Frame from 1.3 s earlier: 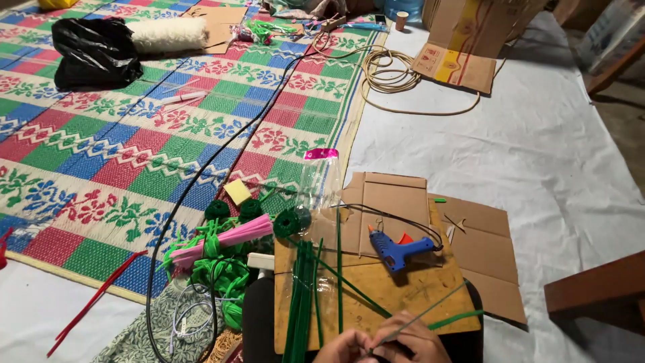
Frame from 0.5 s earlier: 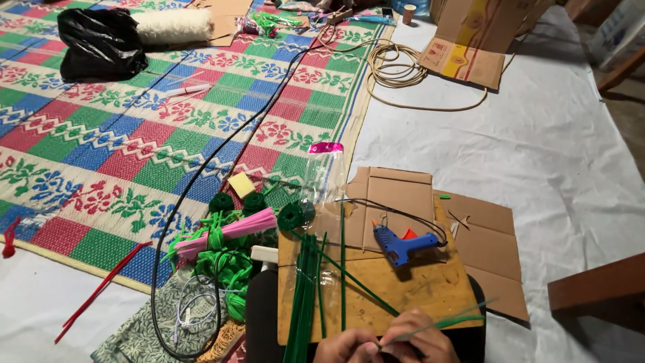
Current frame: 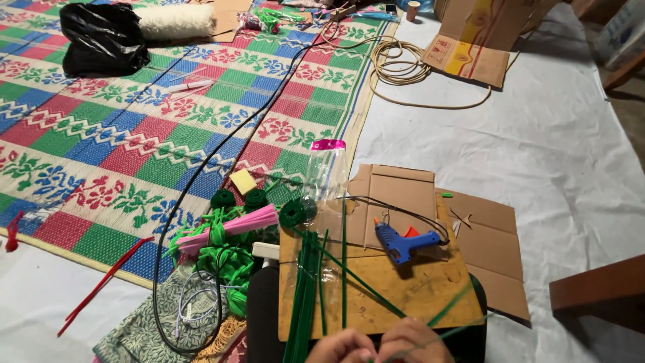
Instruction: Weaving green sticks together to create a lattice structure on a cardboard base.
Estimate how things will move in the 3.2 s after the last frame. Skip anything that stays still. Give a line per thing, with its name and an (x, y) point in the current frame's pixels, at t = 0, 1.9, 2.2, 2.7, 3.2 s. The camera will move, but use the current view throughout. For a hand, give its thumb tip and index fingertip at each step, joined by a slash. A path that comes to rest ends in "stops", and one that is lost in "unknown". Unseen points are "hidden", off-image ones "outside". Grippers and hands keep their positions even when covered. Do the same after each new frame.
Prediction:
thin green wire stem: (405, 351) (477, 358) (404, 334) (400, 326) (394, 324)
dark green pipe cleaner: (439, 317) (439, 306) (422, 315) (395, 329) (370, 341)
right hand: (389, 358)/(383, 358) (389, 355)/(387, 357) (389, 346)/(390, 342) (389, 339)/(386, 332) (381, 338)/(379, 333)

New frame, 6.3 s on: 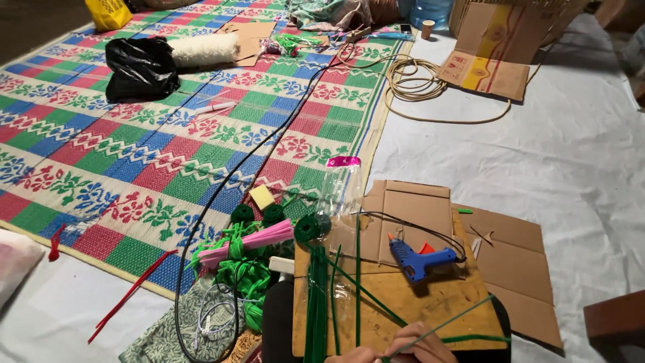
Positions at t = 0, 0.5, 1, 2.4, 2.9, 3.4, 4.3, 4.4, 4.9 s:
thin green wire stem: (407, 347) (402, 350) (408, 349) (407, 352) (405, 342) (404, 343) (403, 343) (405, 342) (400, 334)
dark green pipe cleaner: (453, 339) (450, 331) (455, 336) (458, 337) (385, 353) (384, 354) outside (389, 360) (386, 341)

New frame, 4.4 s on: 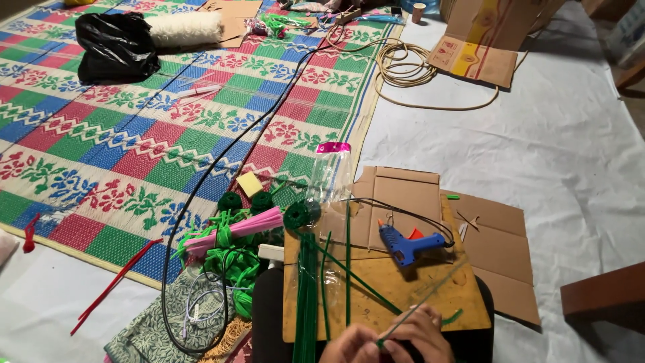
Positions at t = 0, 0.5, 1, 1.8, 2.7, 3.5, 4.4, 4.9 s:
dark green pipe cleaner: (380, 344) (377, 325) (379, 328) (377, 338) (379, 321) stops
left hand: (376, 346)/(374, 346) (368, 329)/(369, 325) (372, 327)/(370, 326) (368, 330)/(370, 352) (378, 325)/(373, 322) (371, 322)/(365, 320) (370, 322)/(367, 320) (369, 324)/(365, 331)
right hand: (384, 345)/(385, 341) (386, 332)/(387, 331) (386, 331)/(378, 327) (381, 339)/(381, 336) (388, 329)/(387, 328) (379, 326)/(380, 319) (384, 326)/(383, 324) (379, 328)/(379, 324)

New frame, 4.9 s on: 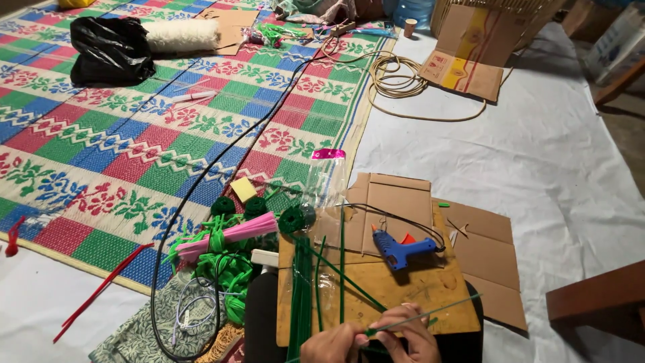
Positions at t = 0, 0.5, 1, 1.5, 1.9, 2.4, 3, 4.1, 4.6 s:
dark green pipe cleaner: (371, 332) (369, 329) (372, 330) (371, 328) (373, 325) (369, 333) (368, 347) (368, 330) (368, 326)
left hand: (365, 330)/(361, 338) (370, 331)/(365, 328) (366, 327)/(361, 331) (368, 334)/(365, 326) (366, 329)/(365, 325) (362, 330)/(358, 336) (361, 340)/(360, 360) (364, 328)/(357, 332) (363, 332)/(359, 328)

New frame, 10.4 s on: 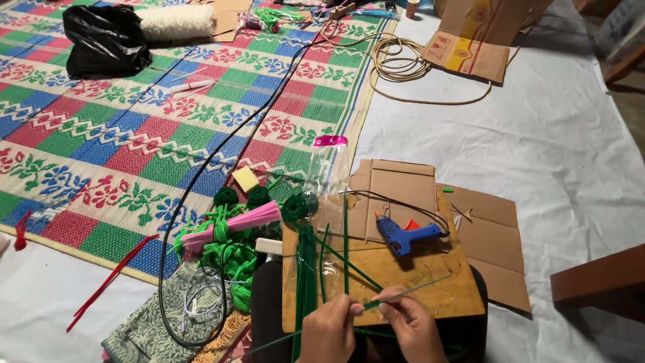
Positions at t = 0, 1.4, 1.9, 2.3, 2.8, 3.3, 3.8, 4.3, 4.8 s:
thin green wire stem: (382, 300) (382, 286) (387, 285) (383, 275) (385, 268) (385, 265) stops
dark green pipe cleaner: (371, 305) (371, 289) (376, 288) (374, 281) (376, 270) stops
left hand: (356, 307)/(355, 309) (370, 302)/(363, 286) (361, 294)/(364, 290) (361, 284)/(365, 288) (368, 276)/(368, 274) (372, 272)/(370, 271) (375, 267)/(371, 269) (380, 275)/(372, 271) (371, 271)/(369, 269)
right hand: (382, 308)/(376, 306) (384, 297)/(382, 290) (384, 293)/(379, 288) (381, 281)/(379, 285) (381, 273)/(380, 278) (383, 270)/(383, 269) (383, 268)/(380, 269) (383, 266)/(383, 267) (381, 267)/(378, 269)

